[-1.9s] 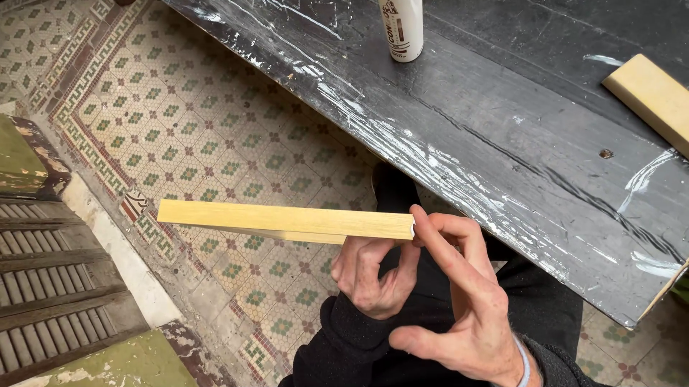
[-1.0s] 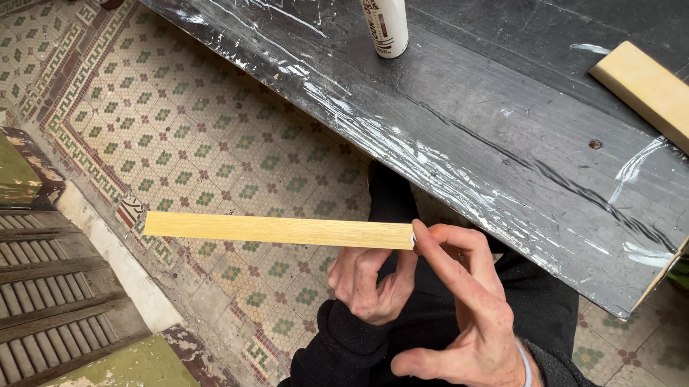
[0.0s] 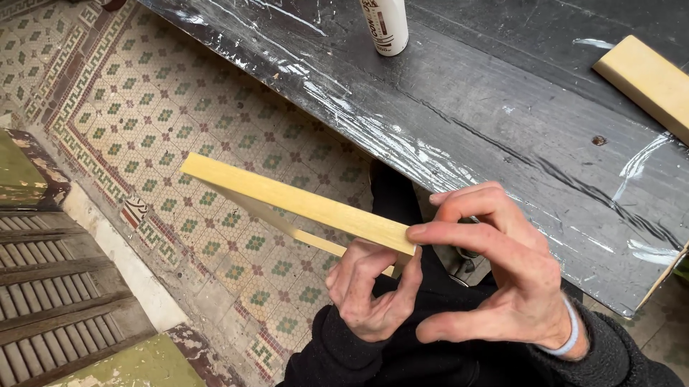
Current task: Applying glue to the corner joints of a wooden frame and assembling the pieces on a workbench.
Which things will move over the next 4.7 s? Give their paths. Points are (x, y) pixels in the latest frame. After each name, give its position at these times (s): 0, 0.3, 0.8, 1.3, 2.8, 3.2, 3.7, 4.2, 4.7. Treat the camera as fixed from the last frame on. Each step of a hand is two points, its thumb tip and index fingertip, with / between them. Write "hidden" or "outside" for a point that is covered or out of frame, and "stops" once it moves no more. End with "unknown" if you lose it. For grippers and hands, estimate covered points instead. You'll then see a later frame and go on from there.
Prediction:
light wooden frame: (301, 206) (303, 207) (312, 209) (311, 214) (319, 210) (320, 206) (324, 204) (336, 206) (237, 221)
left hand: (413, 249)/(395, 250) (412, 249)/(394, 248) (420, 259)/(400, 259) (421, 263)/(402, 262) (427, 263)/(406, 262) (424, 257)/(402, 260) (426, 258)/(405, 262) (430, 270)/(408, 267) (256, 236)/(229, 196)
right hand: (416, 332)/(423, 228) (439, 365)/(431, 263) (415, 384)/(424, 237) (403, 386)/(419, 243) (462, 375)/(436, 239) (479, 343)/(449, 232) outside/(433, 262) (433, 247)/(455, 148) (435, 219)/(421, 189)

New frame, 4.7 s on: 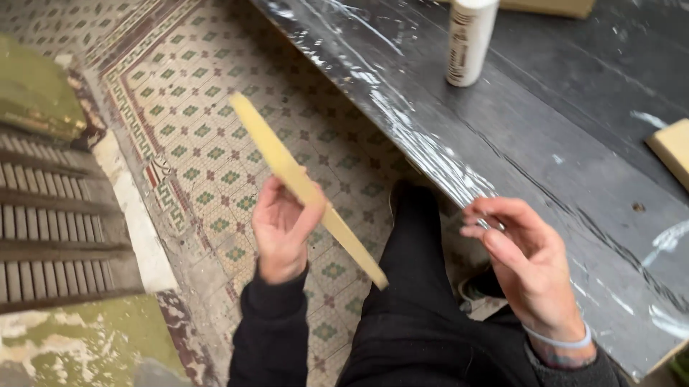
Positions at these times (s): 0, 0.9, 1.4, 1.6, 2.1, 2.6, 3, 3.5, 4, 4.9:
light wooden frame: (304, 188) (317, 194) (321, 191) (321, 190) (349, 192) (349, 194) (372, 186) (367, 189) stops
left hand: (319, 207)/(302, 163) (441, 252)/(440, 214) (452, 259)/(451, 220) (449, 257)/(446, 213) (458, 263)/(453, 229) (458, 270)/(454, 244) (463, 271)/(465, 237) stops
right hand: (490, 240)/(482, 209) (508, 379)/(472, 238) (487, 383)/(471, 244) outside/(464, 257) (507, 352)/(515, 222) (468, 351)/(513, 229) (471, 379)/(513, 261) (442, 371)/(519, 261) (480, 379)/(529, 252) (505, 356)/(560, 265)

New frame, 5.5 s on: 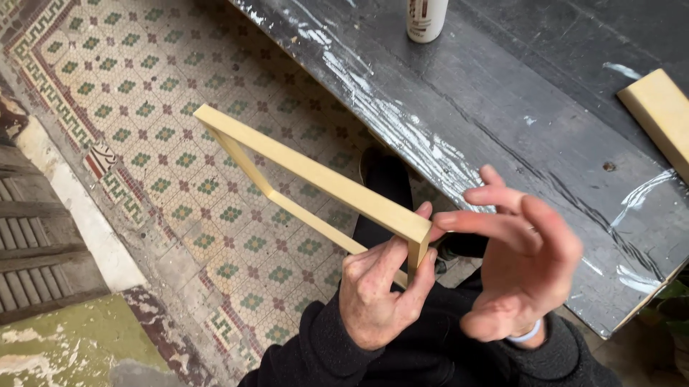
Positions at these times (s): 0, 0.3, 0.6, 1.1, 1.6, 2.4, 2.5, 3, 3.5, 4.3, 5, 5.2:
light wooden frame: (315, 175) (318, 177) (344, 196) (174, 142) (287, 183) (307, 197) (311, 195) (312, 196) (294, 208) (293, 170) (247, 163) (232, 223)
left hand: (428, 251)/(424, 211) (428, 254)/(421, 204) (397, 245)/(384, 192) (230, 194)/(239, 149) (272, 176)/(279, 146) (422, 241)/(414, 215) (423, 245)/(411, 229) (425, 249)/(418, 226) (417, 242)/(409, 218) (375, 253)/(377, 228) (237, 207)/(222, 195) (244, 221)/(223, 202)
right hand: (485, 308)/(531, 205) (494, 311)/(539, 212) (458, 270)/(520, 190) (448, 253)/(469, 210) (447, 261)/(464, 219) (466, 379)/(484, 231) (455, 384)/(478, 236) outside/(455, 258) (412, 358)/(454, 228) (424, 340)/(440, 183) (524, 273)/(438, 178) (523, 305)/(436, 195)

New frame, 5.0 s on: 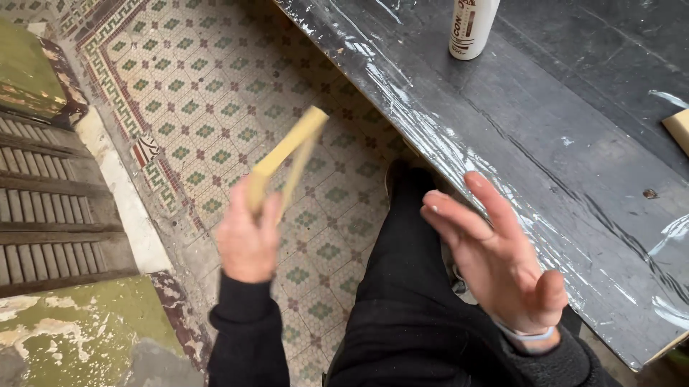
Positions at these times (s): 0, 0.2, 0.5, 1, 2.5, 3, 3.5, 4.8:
light wooden frame: (285, 154) (267, 207) (270, 231) (282, 231) (296, 230) (294, 227) (297, 224) (300, 225)
left hand: (272, 194)/(258, 182) (278, 207)/(261, 187) (386, 262)/(336, 232) (402, 273)/(345, 248) (427, 291)/(360, 255) (425, 290)/(363, 251) (426, 295)/(367, 253) (427, 293)/(368, 254)
right hand: (557, 277)/(473, 182) (553, 308)/(469, 198) outside/(474, 256) outside/(462, 278) (626, 366)/(467, 270) (601, 382)/(484, 261) outside/(459, 294) (558, 382)/(469, 279)

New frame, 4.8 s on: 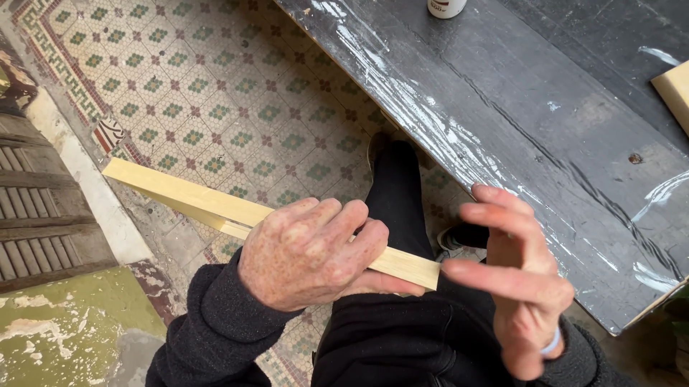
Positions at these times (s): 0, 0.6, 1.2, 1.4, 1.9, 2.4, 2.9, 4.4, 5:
light wooden frame: (270, 223) (270, 224) (260, 224) (267, 177) (215, 203) (185, 179) (246, 201) (247, 194) (255, 188)
left hand: (412, 285)/(346, 249) (405, 284)/(341, 246) (389, 268)/(328, 243) (281, 185)/(278, 179) (153, 179)/(181, 144) (344, 200)/(346, 177) (400, 218)/(395, 186) (413, 220)/(404, 191) (417, 230)/(409, 196)
right hand: (549, 372)/(455, 266) (514, 367)/(451, 257) (442, 230)/(452, 164) (467, 213)/(463, 166) (430, 231)/(419, 206) (488, 289)/(423, 211) (471, 329)/(422, 214) (598, 228)/(487, 192) (433, 358)/(458, 253)

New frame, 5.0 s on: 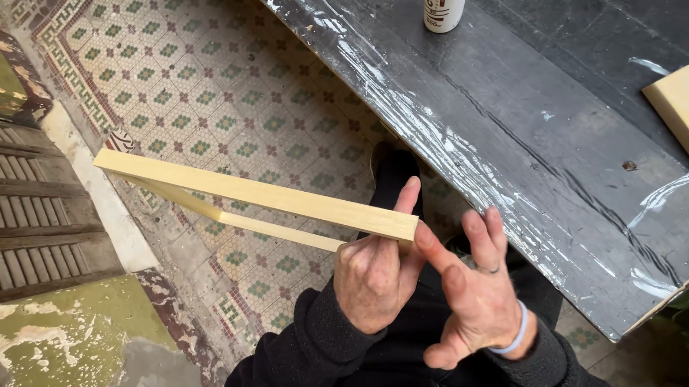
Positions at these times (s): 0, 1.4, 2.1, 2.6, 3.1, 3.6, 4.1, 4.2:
light wooden frame: (259, 196) (278, 196) (273, 201) (277, 202) (336, 194) (357, 191) (339, 194) (333, 194)
left hand: (417, 236)/(408, 203) (429, 242)/(423, 227) (426, 241)/(422, 211) (425, 240)/(422, 213) (436, 259)/(436, 210) (445, 273)/(448, 235) (437, 265)/(440, 212) (436, 264)/(440, 213)
right hand: (433, 363)/(454, 258) (490, 383)/(504, 261) (510, 349)/(526, 246) (480, 380)/(482, 254) (507, 342)/(527, 199) (497, 386)/(507, 258) (454, 362)/(498, 254) (465, 366)/(509, 249)

